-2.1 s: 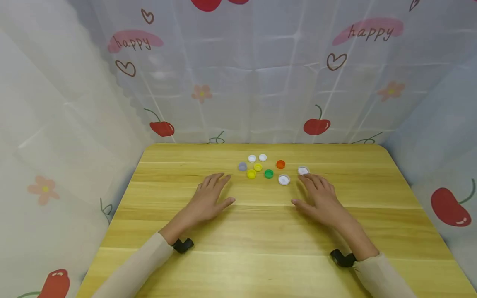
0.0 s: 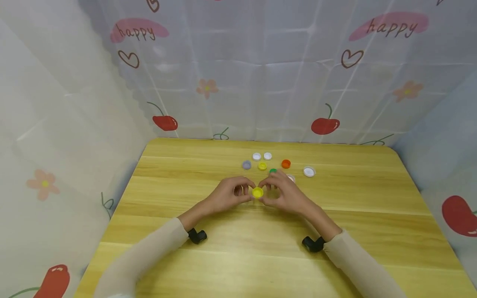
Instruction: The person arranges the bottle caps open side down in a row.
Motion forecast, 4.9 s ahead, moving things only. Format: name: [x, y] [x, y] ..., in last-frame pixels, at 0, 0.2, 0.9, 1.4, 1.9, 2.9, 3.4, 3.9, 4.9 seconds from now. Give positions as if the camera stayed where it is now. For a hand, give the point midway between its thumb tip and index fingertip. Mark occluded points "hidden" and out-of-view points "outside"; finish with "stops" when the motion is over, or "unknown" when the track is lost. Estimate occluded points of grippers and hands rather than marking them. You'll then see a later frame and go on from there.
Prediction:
plain yellow bottle cap: [257, 193] [258, 199] [262, 200] [259, 199] [261, 201] [257, 199] [231, 204] [210, 208] [207, 211]
left hand: [257, 194] [257, 200] [258, 199] [255, 201] [258, 202] [257, 202] [230, 206] [211, 211] [218, 193]
right hand: [261, 195] [262, 200] [266, 202] [263, 201] [265, 203] [261, 201] [236, 205] [214, 209] [235, 187]

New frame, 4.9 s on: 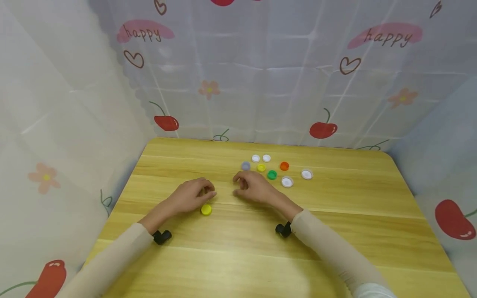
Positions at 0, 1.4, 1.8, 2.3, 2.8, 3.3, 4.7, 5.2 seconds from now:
grey-blue bottle cap: [245, 166] [247, 166] [250, 182] [254, 187] [254, 193] [253, 191] [234, 201] [224, 208]
left hand: [218, 193] [248, 167] [250, 183] [253, 187] [251, 191] [250, 193] [234, 204] [225, 210]
right hand: [235, 187] [250, 167] [254, 184] [258, 189] [259, 195] [260, 191] [238, 204] [228, 210]

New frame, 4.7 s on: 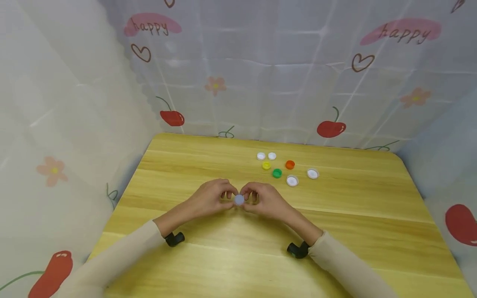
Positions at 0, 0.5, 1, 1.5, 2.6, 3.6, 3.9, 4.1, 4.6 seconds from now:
grey-blue bottle cap: [239, 199] [228, 206] stops
yellow bottle cap with printed top: [266, 166] [266, 166] [266, 166] [266, 166] [266, 165] [263, 193] [264, 199] [264, 201] [259, 198]
left hand: [238, 201] [229, 207] [228, 208] [239, 190] [266, 167] [262, 195] [261, 198] [261, 201] [256, 199]
right hand: [243, 202] [233, 208] [231, 207] [261, 180] [270, 168] [268, 195] [269, 200] [269, 203] [266, 201]

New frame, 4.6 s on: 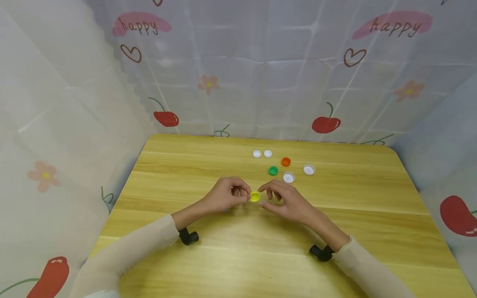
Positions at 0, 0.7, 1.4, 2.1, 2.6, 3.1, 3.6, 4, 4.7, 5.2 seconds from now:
yellow bottle cap with printed top: [255, 197] [257, 197] [254, 195] [240, 205] stops
green bottle cap: [273, 171] [273, 171] [273, 171] [273, 171] [273, 171] [273, 171] [274, 171] [276, 171] [266, 188] [264, 195]
left hand: [252, 198] [256, 198] [253, 198] [240, 208] [240, 210] [263, 177] [274, 171] [275, 172] [264, 190] [262, 197]
right hand: [261, 199] [262, 197] [257, 198] [244, 207] [244, 207] [273, 180] [278, 173] [278, 173] [270, 190] [268, 198]

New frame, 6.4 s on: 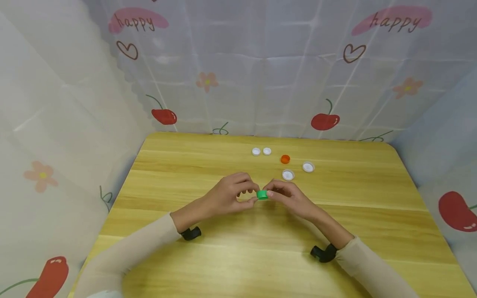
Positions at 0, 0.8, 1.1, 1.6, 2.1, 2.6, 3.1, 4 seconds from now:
green bottle cap: [262, 195] [266, 192] [265, 193] [256, 204] stops
left hand: [259, 196] [263, 195] [263, 196] [255, 207] [252, 205] [261, 199] [278, 179] [283, 177]
right hand: [267, 195] [270, 194] [268, 196] [260, 206] [256, 206] [285, 187] [291, 177] [288, 179]

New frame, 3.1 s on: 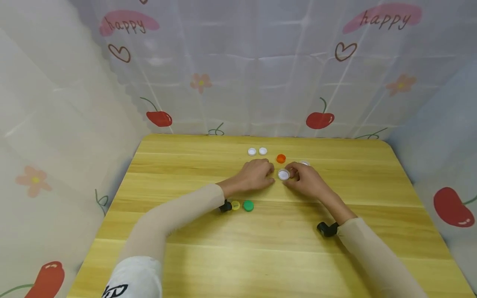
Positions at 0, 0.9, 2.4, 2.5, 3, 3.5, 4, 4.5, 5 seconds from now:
large white bottle cap: [284, 175] [280, 174] [266, 198] [265, 197] [262, 195] [265, 193] [265, 194] [265, 203] [263, 204]
left hand: [274, 178] [279, 176] [261, 197] [260, 197] [257, 195] [261, 197] [263, 197] [264, 205] [263, 206]
right hand: [287, 176] [284, 178] [272, 201] [270, 200] [266, 197] [267, 196] [268, 198] [268, 206] [266, 207]

